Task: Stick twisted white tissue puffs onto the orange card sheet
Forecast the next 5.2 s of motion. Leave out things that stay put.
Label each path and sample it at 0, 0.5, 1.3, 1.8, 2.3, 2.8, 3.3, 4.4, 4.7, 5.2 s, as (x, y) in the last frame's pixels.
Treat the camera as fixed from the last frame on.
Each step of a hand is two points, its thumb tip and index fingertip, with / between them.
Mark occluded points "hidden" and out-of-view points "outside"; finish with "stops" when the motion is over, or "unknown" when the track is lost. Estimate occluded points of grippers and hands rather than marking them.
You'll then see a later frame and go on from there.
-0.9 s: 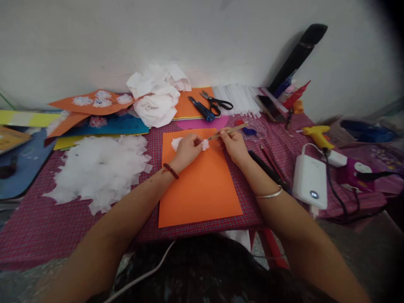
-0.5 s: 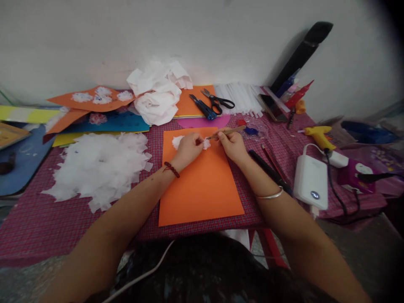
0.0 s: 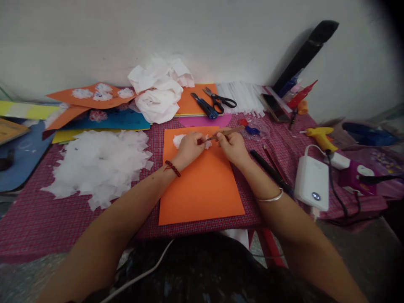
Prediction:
wooden-handled paintbrush: (226, 134) (226, 133) (224, 133) (227, 132) (238, 130) (226, 134) (229, 133) stops
left hand: (204, 143)/(205, 146) (203, 143)/(204, 144) (199, 144)/(208, 133) (199, 144)/(208, 133) (195, 142)/(202, 131) (196, 139)/(201, 134) (199, 144)/(203, 139) (202, 147)/(202, 149) (203, 146)/(204, 149) (198, 141)/(203, 143)
right hand: (216, 132)/(213, 138) (216, 132)/(213, 138) (215, 131)/(215, 140) (216, 131)/(216, 138) (230, 125)/(226, 133) (218, 131)/(217, 139) (223, 126)/(221, 135) (224, 128)/(224, 136) (223, 128)/(223, 137) (220, 129)/(220, 136)

